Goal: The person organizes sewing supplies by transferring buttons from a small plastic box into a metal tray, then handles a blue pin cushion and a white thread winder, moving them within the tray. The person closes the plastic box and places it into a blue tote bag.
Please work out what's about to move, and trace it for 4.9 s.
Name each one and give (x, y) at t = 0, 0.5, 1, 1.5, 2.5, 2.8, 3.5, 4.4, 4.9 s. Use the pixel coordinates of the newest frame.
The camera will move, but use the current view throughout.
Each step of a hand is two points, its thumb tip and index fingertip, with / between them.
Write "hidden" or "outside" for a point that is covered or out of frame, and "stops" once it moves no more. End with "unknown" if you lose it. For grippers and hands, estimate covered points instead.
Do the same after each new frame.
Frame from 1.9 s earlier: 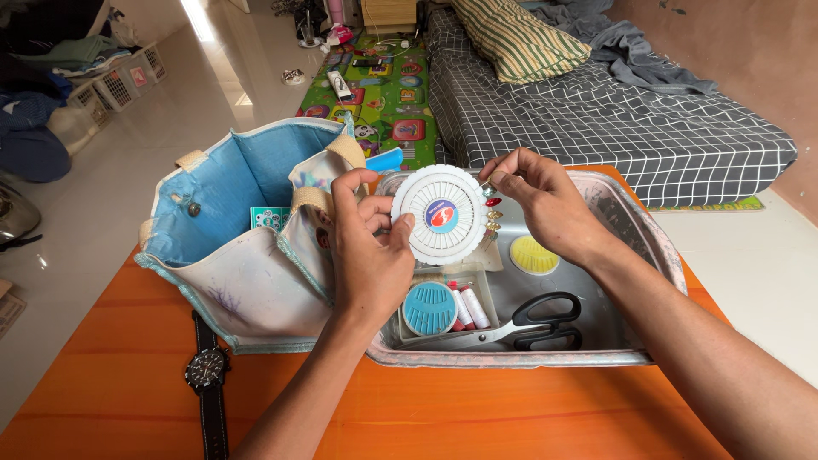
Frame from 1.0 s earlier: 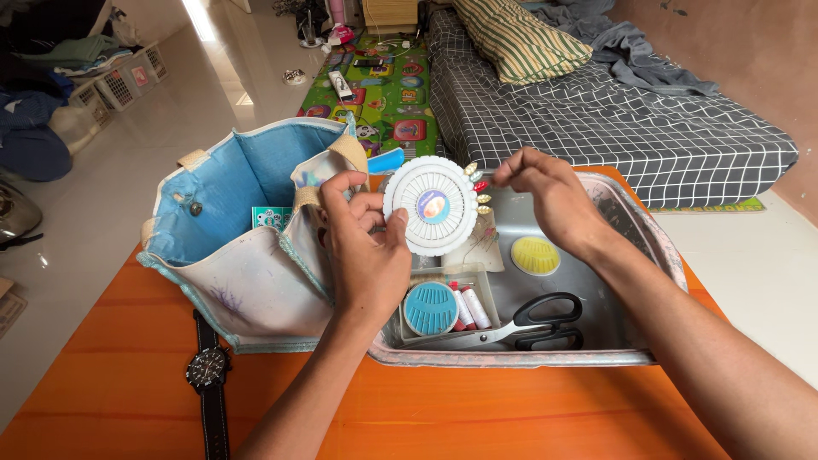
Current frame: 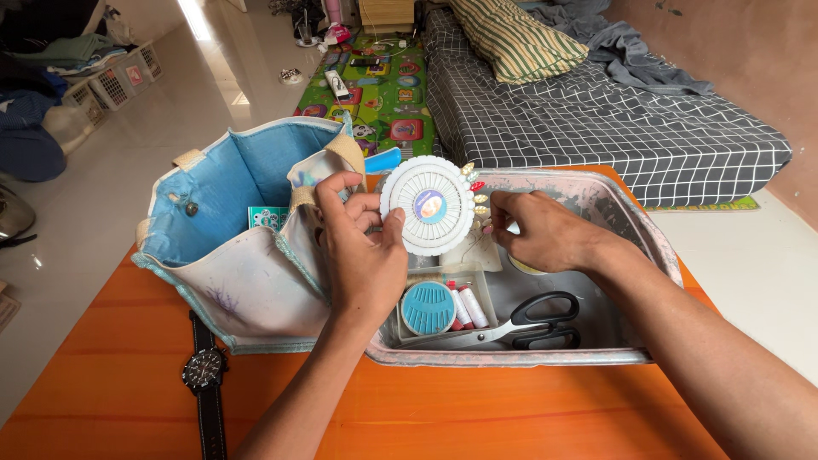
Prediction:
white round pin wheel: (427, 206) (429, 207) (432, 212) (433, 222) (434, 226) (433, 228) (427, 232) (429, 233) (436, 228)
pin with pale gold leaf head: (468, 167) (468, 168) (476, 177) (487, 204) (489, 211) (488, 215) (484, 226) (485, 229) (491, 222)
pin with silver leaf head: hidden (488, 228) (520, 175) (510, 182) (497, 195) (495, 198) (488, 209) stops
left hand: (401, 214)/(361, 178) (402, 216)/(363, 176) (404, 216)/(366, 175) (403, 221)/(372, 175) (404, 221)/(377, 176) (404, 221)/(377, 178) (398, 221)/(372, 186) (402, 221)/(376, 185) (410, 219)/(387, 184)
right hand: (495, 232)/(498, 230) (491, 229)/(501, 228) (532, 180)/(527, 180) (529, 180)/(527, 179) (501, 201)/(506, 200) (496, 199)/(504, 201) (492, 209)/(500, 215) (486, 213)/(494, 216) (479, 203)/(471, 212)

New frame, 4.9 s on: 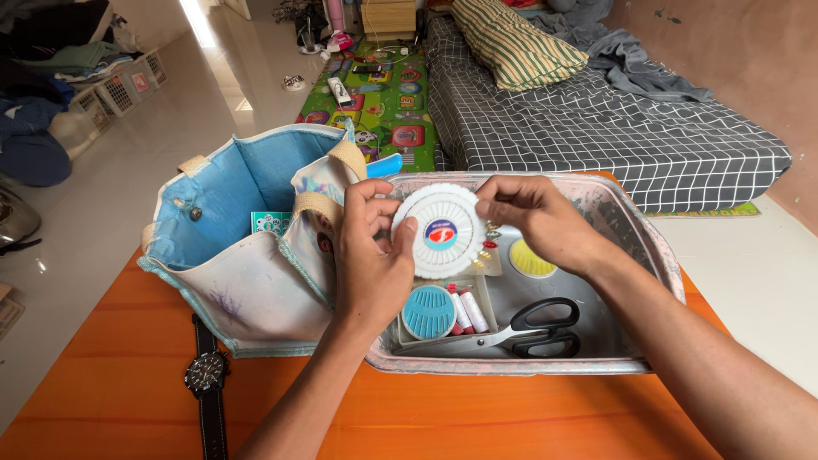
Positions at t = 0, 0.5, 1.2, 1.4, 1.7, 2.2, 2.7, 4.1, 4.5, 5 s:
white round pin wheel: (438, 231) (426, 205) (427, 207) (428, 207) (427, 208) (430, 214) stops
pin with pale gold leaf head: (493, 226) (482, 201) (483, 207) (484, 207) (482, 208) (485, 224) (487, 213) stops
pin with silver leaf head: (488, 212) (480, 190) (481, 194) (483, 194) (482, 195) (486, 211) (486, 200) stops
pin with gold leaf head: hidden hidden hidden hidden hidden (536, 179) (511, 172) (502, 180) (492, 187) (488, 191)
left hand: (413, 222)/(391, 188) (404, 220)/(370, 182) (406, 221)/(374, 185) (406, 221)/(375, 186) (405, 222)/(374, 186) (404, 223)/(375, 189) (406, 222)/(374, 194) (409, 224)/(380, 194) stops
right hand: (482, 207)/(474, 216) (508, 187)/(498, 191) (499, 242)/(501, 236) (500, 234)/(496, 228) (493, 218)/(495, 211) (526, 176)/(527, 175) (528, 171)/(524, 172) (513, 172)/(509, 181) (501, 182)/(499, 192) (495, 186)/(497, 196)

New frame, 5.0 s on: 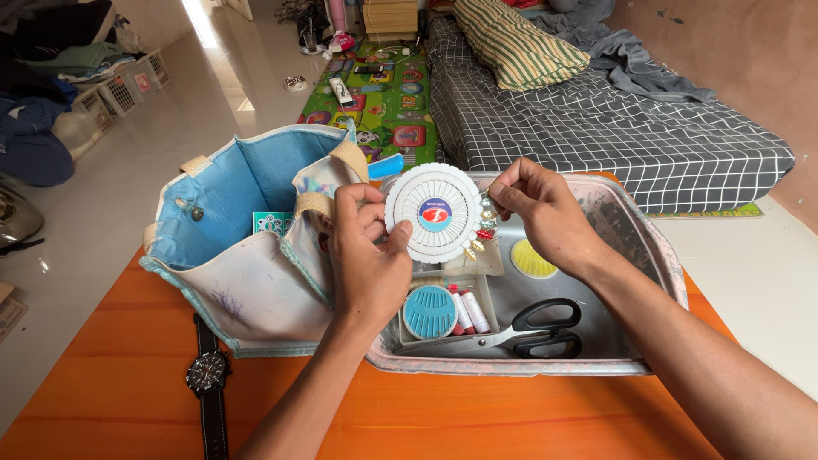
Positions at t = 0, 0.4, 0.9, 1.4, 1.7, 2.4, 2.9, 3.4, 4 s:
pin with pale gold leaf head: (489, 215) (491, 219) (484, 220) (477, 225) (478, 227) (477, 239) (480, 230) stops
pin with silver leaf head: (487, 203) (490, 207) (485, 209) (480, 212) (479, 215) (481, 228) (482, 218) stops
pin with gold leaf head: (488, 192) (488, 194) (485, 197) (480, 201) (480, 203) (484, 216) (483, 205) stops
pin with pearly leaf head: hidden hidden hidden hidden hidden (524, 171) (502, 181) (492, 186) (486, 191)
left hand: (409, 226)/(382, 195) (411, 226)/(383, 194) (403, 222)/(369, 184) stops
right hand: (496, 187)/(498, 197) (490, 193)/(492, 204) (523, 178)/(500, 183) (493, 226)/(497, 232) (495, 217)/(494, 218) (526, 174)/(515, 181) (511, 173)/(505, 182) (497, 181)/(493, 191) (491, 190)/(487, 203)

